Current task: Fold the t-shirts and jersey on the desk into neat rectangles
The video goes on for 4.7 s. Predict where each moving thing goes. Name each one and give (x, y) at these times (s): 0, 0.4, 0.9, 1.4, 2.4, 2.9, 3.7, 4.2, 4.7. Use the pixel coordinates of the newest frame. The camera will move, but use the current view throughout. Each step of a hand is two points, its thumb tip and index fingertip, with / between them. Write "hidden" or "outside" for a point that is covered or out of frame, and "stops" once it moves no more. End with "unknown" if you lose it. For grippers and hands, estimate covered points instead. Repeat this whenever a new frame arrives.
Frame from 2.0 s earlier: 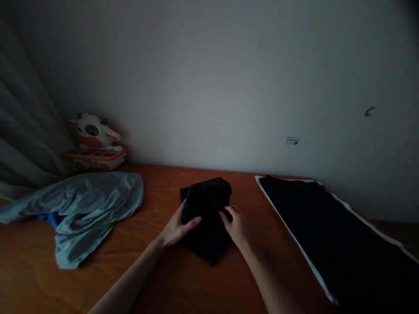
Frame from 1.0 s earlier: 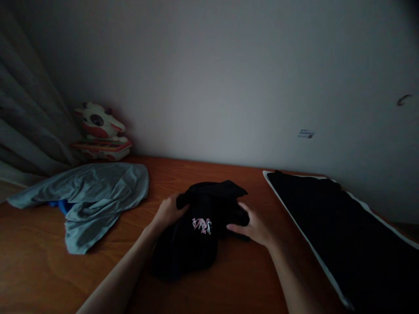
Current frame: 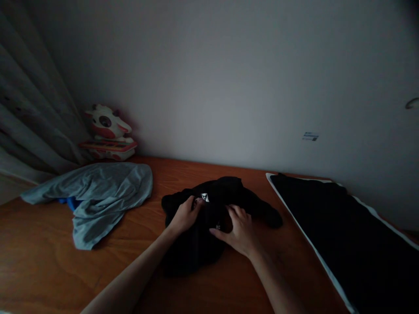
black t-shirt with pink and white chest print: (208, 218) (216, 216) (216, 222) (215, 210) (212, 241) (213, 233) (209, 239) (210, 227) (209, 214)
left hand: (205, 199)/(202, 206) (203, 198)/(203, 209) (194, 201)/(195, 196) (181, 191)/(175, 186) (203, 213)/(200, 199) (184, 200)/(174, 205) (178, 190)/(181, 188) (190, 207)/(184, 192) (166, 202)/(166, 183)
right hand: (212, 227)/(220, 207) (254, 200)/(252, 197) unknown

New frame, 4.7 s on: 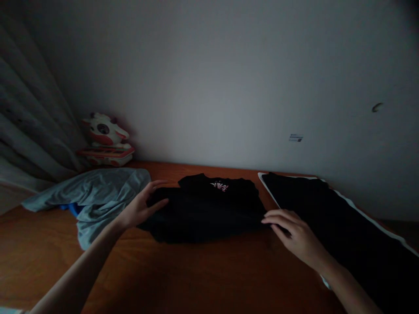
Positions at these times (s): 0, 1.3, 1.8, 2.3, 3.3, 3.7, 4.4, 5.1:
black t-shirt with pink and white chest print: (206, 211) (209, 234) (211, 235) (210, 236) (208, 237) (209, 239) (211, 224) (211, 226)
left hand: (167, 202)/(165, 186) (129, 209)/(124, 205) (181, 190)/(179, 186) (157, 212)/(162, 206) (153, 216)/(158, 212) (153, 215)/(159, 207) (171, 171)/(169, 161) (190, 195)/(186, 186)
right hand: (270, 226)/(261, 225) (301, 223)/(298, 220) (253, 205)/(253, 205) (277, 226)/(273, 220) (274, 219)/(276, 221) (262, 225)/(255, 221) (252, 180)/(251, 177) (244, 207)/(250, 199)

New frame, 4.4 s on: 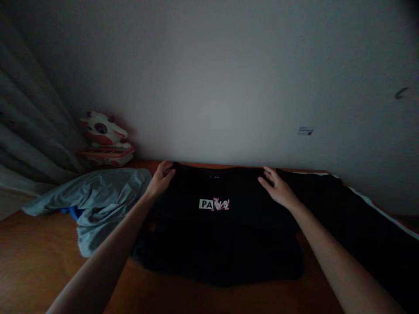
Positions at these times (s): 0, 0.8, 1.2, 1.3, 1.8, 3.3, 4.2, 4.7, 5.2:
left hand: (173, 171)/(170, 160) (193, 195)/(188, 186) (195, 203)/(196, 197) (198, 207)/(199, 202) (196, 211)/(199, 206) (196, 210)/(198, 206) (143, 192)/(139, 195) (166, 189)/(165, 186) unknown
right hand: (259, 179)/(257, 176) (250, 207)/(256, 199) (275, 195)/(280, 194) (274, 196)/(280, 197) (264, 197)/(271, 197) (271, 181)/(275, 179) (283, 194)/(293, 199) (284, 195)/(289, 192) (285, 200)/(285, 192)

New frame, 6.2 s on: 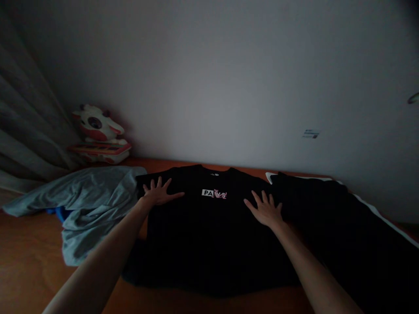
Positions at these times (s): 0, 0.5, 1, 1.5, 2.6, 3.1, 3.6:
black t-shirt with pink and white chest print: (215, 230) (216, 225) (216, 224) (208, 215) (208, 211) (221, 254) (217, 254)
left hand: (182, 194)/(170, 179) (164, 209)/(165, 207) (149, 255)/(150, 250) (155, 223)/(155, 211) (153, 227)/(161, 212) (116, 262)/(124, 260) (137, 252)/(143, 242)
right hand: (246, 200)/(254, 192) (274, 214)/(272, 209) (290, 260)/(287, 253) (278, 231)/(277, 222) (255, 218)/(254, 230) (334, 253)/(331, 254) (333, 295)/(310, 272)

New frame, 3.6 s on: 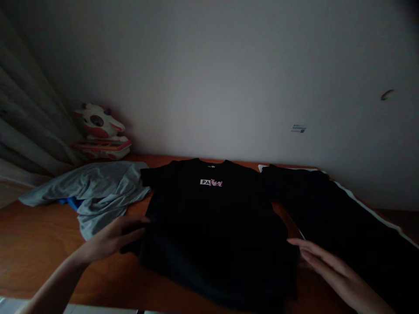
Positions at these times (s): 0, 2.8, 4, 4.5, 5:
left hand: (146, 228)/(150, 223) (138, 213)/(140, 216) (192, 199)/(188, 187) (219, 192)/(218, 185) (260, 197)/(259, 189)
right hand: (303, 253)/(289, 241) (281, 240)/(282, 239) (271, 188)/(275, 191) (286, 193)/(285, 187) (283, 190)/(285, 179)

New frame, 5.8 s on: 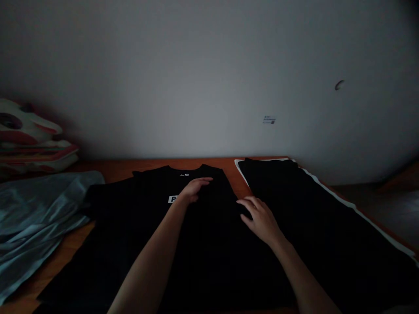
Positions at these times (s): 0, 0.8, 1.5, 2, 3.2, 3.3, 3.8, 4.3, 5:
black t-shirt with pink and white chest print: (179, 241) (180, 243) (180, 240) (179, 244) (180, 242) (179, 242) (173, 247) (176, 245) (184, 238)
left hand: (211, 184)/(214, 180) (203, 189)/(207, 185) (230, 188)/(224, 177) (233, 210)/(228, 193) (105, 197)/(94, 202) (104, 199)/(95, 203) (120, 193)/(129, 181) (123, 238)/(130, 223) (159, 180)/(165, 180)
right hand: (244, 213)/(235, 204) (239, 219)/(237, 218) (234, 219)/(234, 218) (234, 220)/(237, 217) (118, 255)/(134, 229) (115, 258)/(123, 241) (139, 198)/(138, 207) (159, 205)/(157, 194) (161, 209)/(157, 208)

